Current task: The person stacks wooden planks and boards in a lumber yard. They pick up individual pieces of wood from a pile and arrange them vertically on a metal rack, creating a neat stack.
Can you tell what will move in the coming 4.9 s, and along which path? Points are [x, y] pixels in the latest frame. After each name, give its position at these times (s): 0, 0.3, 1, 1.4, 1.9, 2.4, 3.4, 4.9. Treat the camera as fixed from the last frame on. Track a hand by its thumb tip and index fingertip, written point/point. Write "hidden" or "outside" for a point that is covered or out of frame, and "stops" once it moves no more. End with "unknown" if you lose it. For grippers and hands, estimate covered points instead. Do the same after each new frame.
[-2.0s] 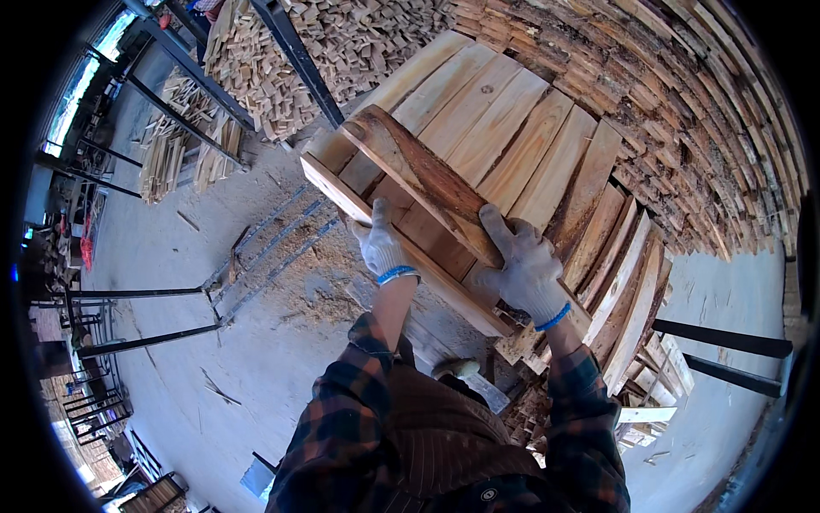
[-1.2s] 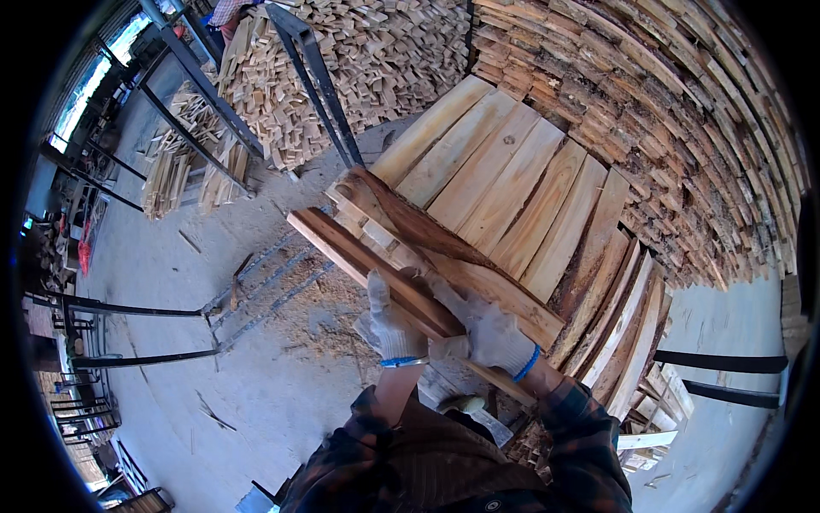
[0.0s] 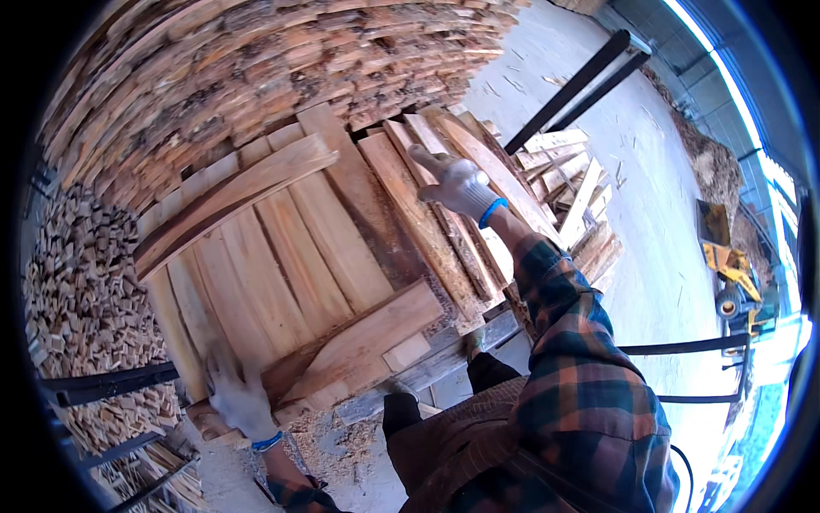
reddish plank with dark bark streak: [327, 359] [371, 343] stops
plank with arched grain: [493, 160] [493, 160] [493, 160] [493, 160] [490, 199] [471, 164] [471, 164] [515, 184]
orange-striped plank: hidden [469, 212] [438, 206] [427, 214] [412, 234] [439, 195] [447, 217] [447, 217]
wide pinkish plank: hidden hidden [506, 210] [509, 206] [504, 205] [503, 203] [410, 257] [317, 284]
left hand: [250, 355]/[217, 339] [377, 343]/[338, 320] [467, 222]/[411, 220] [456, 235]/[402, 224] [402, 252]/[382, 244] [475, 232]/[418, 228] [343, 332]/[322, 302] [409, 232]/[388, 235]
right hand: [424, 196]/[418, 151] [539, 210]/[551, 183] [499, 186]/[498, 186] [506, 187]/[498, 203] [515, 198]/[502, 193] [500, 221]/[516, 179] [480, 249]/[431, 226] [516, 187]/[521, 168]

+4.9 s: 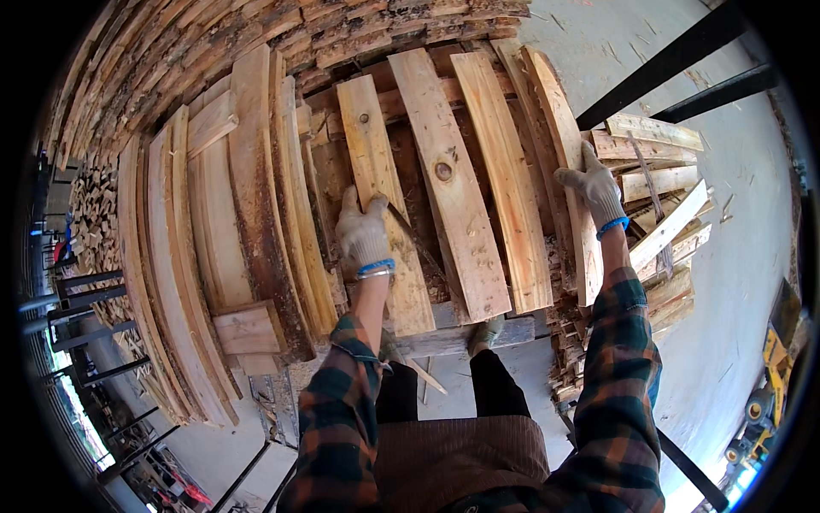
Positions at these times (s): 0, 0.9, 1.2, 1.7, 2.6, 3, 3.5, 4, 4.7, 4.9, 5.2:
wide plank with large round knot: [446, 182] [446, 182] [406, 185] [561, 193] [542, 161] [553, 155] [548, 140] stops
plank with arched grain: [570, 173] [535, 179] [515, 171] stops
yellow plank with small knot: [382, 205] [360, 192] [360, 192] [363, 188] [358, 197] [358, 197] [365, 190] [354, 180] stops
orange-striped plank: [506, 180] [506, 180] [506, 180] [506, 180] [506, 180] [506, 180] [445, 183] [428, 152] stops
wide pinkish plank: [179, 276] [179, 276] [179, 276] [179, 276] [179, 276] [179, 276] [179, 276] [179, 276] [290, 267] [492, 185] [566, 172]
pale yellow plank: hidden hidden hidden hidden hidden hidden hidden [217, 241] [215, 103] [501, 65] [574, 77]
left hand: [395, 192]/[377, 187] [399, 333]/[391, 314] [417, 326]/[412, 306] [387, 229]/[361, 206] [395, 309]/[412, 312] [394, 293]/[413, 295] [388, 302]/[405, 299] [318, 415]/[322, 374] [164, 261]/[137, 251] [198, 259]/[178, 229] [446, 206]/[409, 177]
right hand: [571, 177]/[597, 154] [518, 180]/[547, 164] [411, 187]/[440, 140] [566, 204]/[559, 175] [550, 154]/[562, 139] [563, 162]/[573, 141] [452, 312]/[451, 312] [346, 269]/[365, 235] [282, 255]/[298, 205] [535, 217]/[538, 177] [585, 171]/[584, 157]

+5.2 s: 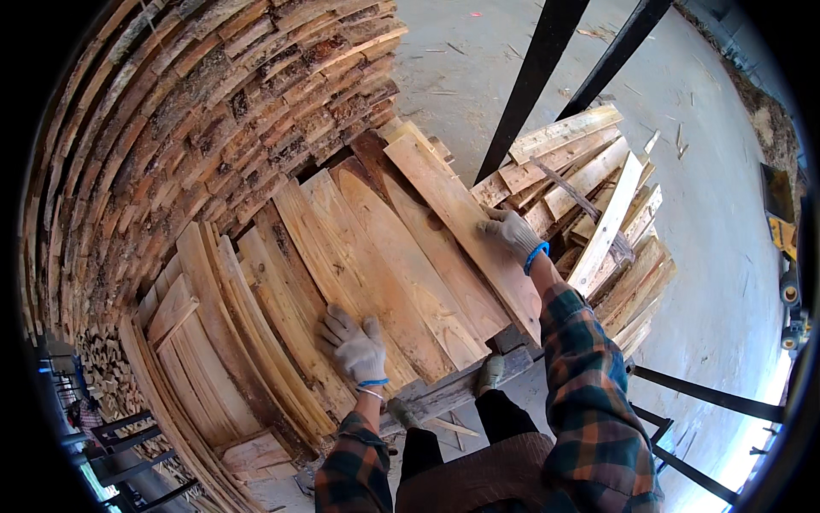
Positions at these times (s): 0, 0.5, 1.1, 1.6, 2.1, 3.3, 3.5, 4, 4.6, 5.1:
wide pinkish plank: [468, 231] [458, 208] [482, 350] [432, 328] [434, 312] stops
pale yellow plank: [429, 147] [421, 201] stops
pale plank with two dark knots: hidden hidden hidden hidden hidden [264, 373] [223, 400] [219, 375] stops
narrow tan plank: hidden hidden hidden hidden hidden hidden hidden hidden [231, 400] [384, 220]
orange plank with knot and bark edge: hidden hidden hidden hidden hidden [155, 441] [170, 432] [193, 448] [183, 439] [183, 429]
left hand: [370, 319]/[332, 307] [377, 315]/[339, 302] [379, 440]/[378, 429] [381, 450]/[389, 445] [372, 340]/[350, 321] [206, 452]/[172, 452] [212, 449]/[183, 440] [189, 451]/[185, 435] [206, 448]/[193, 434] [208, 455]/[193, 441]
right hand: [482, 223]/[480, 206] [449, 232]/[465, 183] [474, 363]/[478, 349] [479, 347]/[441, 309] [443, 323]/[423, 288] [240, 407]/[243, 349] [192, 412]/[186, 370] [192, 426]/[202, 410] [191, 420]/[187, 362] [385, 245]/[345, 228]

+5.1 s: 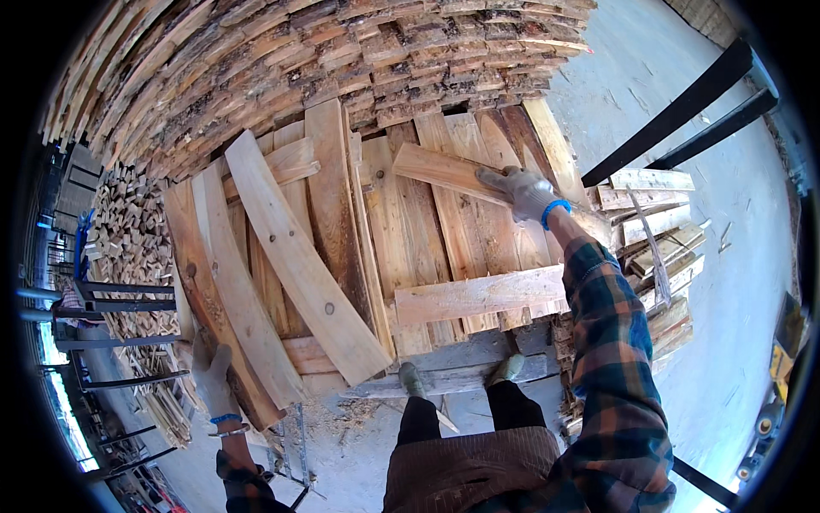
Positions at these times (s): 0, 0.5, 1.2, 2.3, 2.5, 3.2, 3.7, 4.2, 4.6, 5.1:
pale plank with two dark knots: [297, 263] [297, 263] [297, 263] [297, 263] [297, 263] [297, 263] [297, 263] [297, 263] [284, 265] [219, 294]
narrow tan plank: [493, 186] [472, 157] [504, 140] stops
pale greyish plank: [241, 289] [241, 289] [250, 291] [553, 221] [565, 230] [467, 244] [469, 236] [460, 240] stops
orange plank with knot and bark edge: [211, 308] [199, 301] [235, 304] [420, 237] stops
narrow orange bark-edged plank: hidden hidden [239, 390] [474, 258] [472, 250] [395, 248] stops
left hand: [220, 351]/[204, 331] [222, 359]/[207, 340] [214, 304]/[213, 292] [466, 214]/[444, 205] [451, 209]/[437, 202] [433, 376]/[448, 376] [421, 354]/[431, 351] [396, 413]/[406, 396] [232, 345]/[241, 316] [204, 278]/[200, 269]
right hand: [506, 201]/[477, 173] [442, 164]/[432, 141] [247, 298]/[264, 276] [565, 230]/[573, 213] [569, 231]/[571, 213] [472, 251]/[482, 229] [475, 235]/[484, 212] [378, 261]/[399, 206] [271, 315]/[291, 245] [278, 359]/[269, 310]

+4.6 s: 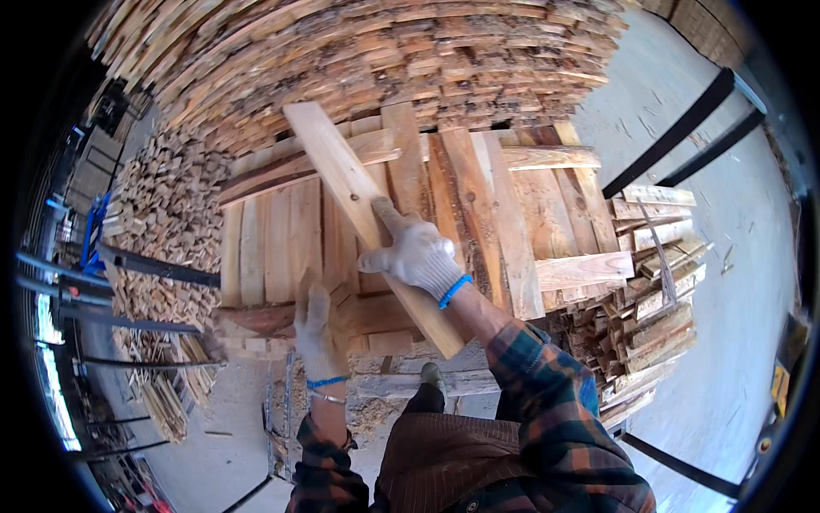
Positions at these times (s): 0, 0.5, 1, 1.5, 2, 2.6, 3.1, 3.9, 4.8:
pale plank with two dark knots: [369, 224] [273, 261] hidden hidden hidden hidden hidden hidden [276, 250]
thin bark strip: [660, 250] [660, 250] [660, 250] [659, 272] [732, 347] [732, 347] [732, 347] hidden hidden
long pale sawdust-covered plank: hidden [666, 285] [666, 285] [666, 285] [666, 285] [672, 308] [660, 301] [625, 358] [666, 147]
dark bark-covered slab: hidden hidden hidden hidden [663, 261] [672, 283] [659, 275] [615, 325] [557, 86]
yellow plank with bark end: hidden hidden hidden [667, 276] [667, 276] [668, 303] [662, 292] [625, 336] [619, 134]
left hand: [312, 290]/[314, 270] [263, 240]/[255, 233] [579, 314]/[566, 278] [623, 284]/[601, 267] [639, 253]/[617, 248] [649, 270]/[631, 275] [636, 285]/[621, 285] [598, 326]/[592, 332] [515, 190]/[492, 156]
right hand: [355, 265]/[377, 208] [358, 307]/[355, 261] [621, 333]/[638, 323] [670, 301]/[668, 296] [634, 316]/[626, 322] [654, 334]/[643, 332] [647, 333]/[643, 328] [617, 376]/[614, 368] [610, 243]/[613, 204]

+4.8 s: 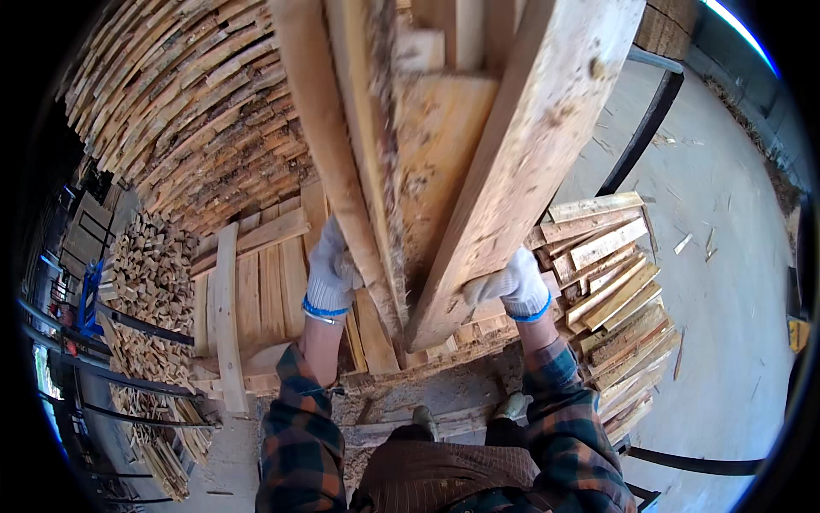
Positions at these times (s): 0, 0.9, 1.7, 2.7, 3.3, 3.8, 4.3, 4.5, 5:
long pale sawdust-covered plank: [525, 160] [478, 249] [502, 259] [526, 261] [520, 262] [518, 257] [528, 247] [526, 246] [498, 258]
dark bark-covered slab: [374, 154] [440, 241] [440, 270] [465, 243] [465, 243] [460, 254] [468, 256] [451, 261] [275, 299]
yellow plank with bark end: [436, 173] hidden [490, 245] stops
orange plank with brown tip: hidden hidden [481, 208] [507, 257] [378, 307] [381, 300] stops
left hand: [345, 251]/[354, 223] [418, 271]/[415, 271] [433, 279]/[417, 274] [509, 245]/[478, 241] [372, 302]/[358, 295] [482, 296]/[442, 278] [477, 290]/[450, 277] [443, 292]/[443, 282] [257, 333]/[245, 320]
right hand: [475, 274]/[474, 236] [487, 267]/[478, 264] [488, 260]/[518, 217] [529, 252]/[532, 228] [522, 251]/[523, 231] [517, 244]/[517, 225] [518, 238]/[519, 229] [517, 240]/[514, 230] [487, 249]/[497, 235]

